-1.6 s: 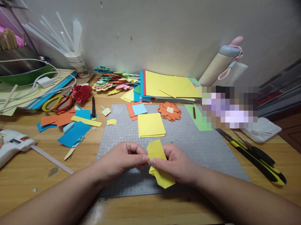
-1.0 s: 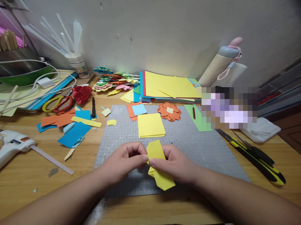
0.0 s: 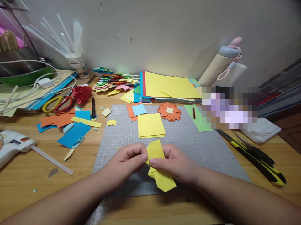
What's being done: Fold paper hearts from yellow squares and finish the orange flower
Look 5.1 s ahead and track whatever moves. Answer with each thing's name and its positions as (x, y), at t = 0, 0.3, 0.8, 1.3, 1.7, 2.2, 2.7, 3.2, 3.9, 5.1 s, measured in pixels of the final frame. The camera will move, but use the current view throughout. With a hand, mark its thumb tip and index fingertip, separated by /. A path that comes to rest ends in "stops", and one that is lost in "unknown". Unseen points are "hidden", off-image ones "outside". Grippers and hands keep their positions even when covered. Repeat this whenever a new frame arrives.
folded yellow paper piece: (160, 165) (158, 174) (157, 172) (158, 166) (158, 166) (156, 170) (157, 172) (156, 162) stops
left hand: (149, 155)/(142, 165) (151, 164)/(140, 171) (151, 163)/(141, 169) (148, 154)/(144, 164) (148, 158)/(144, 166) (146, 164)/(140, 169) (144, 166)/(138, 171) (147, 152)/(146, 159) (152, 157)/(146, 160) (152, 156)/(147, 159)
right hand: (149, 163)/(151, 167) (148, 171)/(151, 174) (148, 165)/(153, 171) (147, 159)/(152, 164) (149, 161)/(156, 165) (149, 165)/(158, 172) (150, 167)/(159, 174) (149, 155)/(149, 161) (148, 162)/(151, 165) (151, 156)/(147, 162)

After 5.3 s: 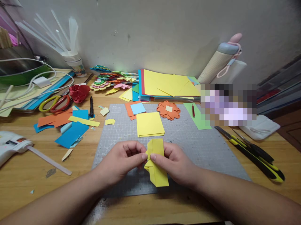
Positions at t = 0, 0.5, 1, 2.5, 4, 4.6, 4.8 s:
folded yellow paper piece: (157, 162) (157, 162) (157, 167) (157, 153) (154, 155) (156, 149) (156, 151)
left hand: (149, 156)/(145, 160) (150, 154)/(141, 166) (149, 158)/(137, 170) (144, 146)/(144, 159) (145, 160)/(141, 166) (148, 154)/(144, 160) (148, 154)/(144, 159)
right hand: (149, 156)/(144, 162) (149, 155)/(147, 161) (149, 160)/(148, 165) (148, 153)/(146, 158) (147, 162)/(157, 169) (147, 158)/(149, 163) (146, 160)/(150, 165)

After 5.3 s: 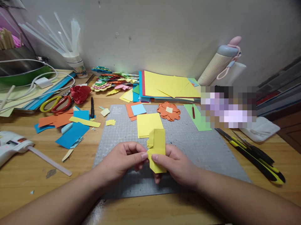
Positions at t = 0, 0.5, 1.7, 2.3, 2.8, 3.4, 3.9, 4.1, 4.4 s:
folded yellow paper piece: (157, 151) (158, 151) (156, 151) (155, 156) (155, 159) (156, 167) (153, 164) (152, 157) (157, 148)
left hand: (148, 155)/(145, 160) (148, 154)/(145, 161) (148, 152)/(143, 164) (149, 154)/(141, 166) (150, 157)/(140, 169) (149, 166)/(137, 176) (146, 162)/(133, 173) (145, 155)/(136, 168) (147, 151)/(143, 155)
right hand: (150, 157)/(151, 165) (151, 157)/(149, 166) (150, 156)/(151, 165) (149, 158)/(147, 164) (148, 162)/(149, 172) (148, 167)/(148, 169) (148, 163)/(146, 166) (148, 160)/(144, 164) (149, 151)/(148, 155)

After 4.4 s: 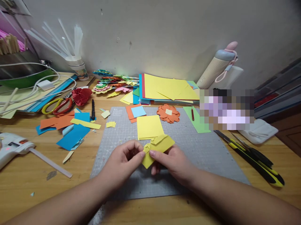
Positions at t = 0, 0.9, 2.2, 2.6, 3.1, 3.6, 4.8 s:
folded yellow paper piece: (157, 149) (153, 154) (154, 148) (154, 150) (155, 151) (154, 154) (150, 153)
left hand: (147, 153)/(143, 157) (142, 154)/(144, 158) (148, 139)/(147, 147) (150, 142)/(145, 151) (152, 145)/(149, 148) (151, 144)/(145, 151) (150, 147)/(147, 152)
right hand: (149, 152)/(148, 157) (151, 152)/(151, 153) (154, 142)/(156, 147) (152, 146)/(155, 151) (155, 145)/(156, 150) (155, 149)/(154, 153) (153, 147)/(153, 148)

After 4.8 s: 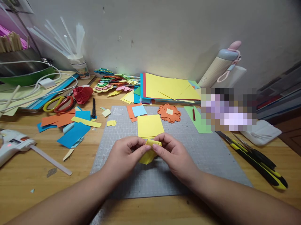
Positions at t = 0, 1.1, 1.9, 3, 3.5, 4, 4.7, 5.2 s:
folded yellow paper piece: (150, 152) (150, 155) (149, 168) (158, 172) (157, 177) (160, 156) (154, 148) (151, 144)
left hand: (150, 146)/(147, 152) (150, 148)/(149, 156) (154, 154)/(145, 164) (149, 158)/(146, 164) (148, 162)/(142, 167) (147, 146)/(145, 151) (151, 145)/(146, 147) (145, 141)/(141, 147)
right hand: (153, 146)/(153, 147) (154, 145)/(156, 151) (153, 151)/(155, 157) (153, 156)/(157, 162) (152, 161)/(157, 169) (160, 140)/(165, 147) (151, 150)/(154, 153) (156, 140)/(155, 146)

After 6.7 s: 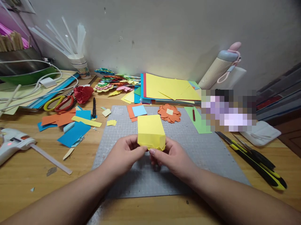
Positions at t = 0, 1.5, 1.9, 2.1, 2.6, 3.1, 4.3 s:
folded yellow paper piece: (151, 142) (158, 145) (154, 142) (155, 142) (154, 146) (154, 146) (152, 145)
left hand: (152, 148)/(155, 149) (156, 150)/(147, 154) (152, 146)/(144, 153) (153, 147)/(145, 153) (151, 146)/(146, 154) (150, 144)/(145, 156) (156, 153)/(151, 161)
right hand: (150, 151)/(150, 148) (149, 153)/(153, 155) (152, 150)/(151, 151) (151, 148)/(153, 153) (151, 153)/(152, 155) (152, 153)/(152, 155) (153, 149)/(156, 154)

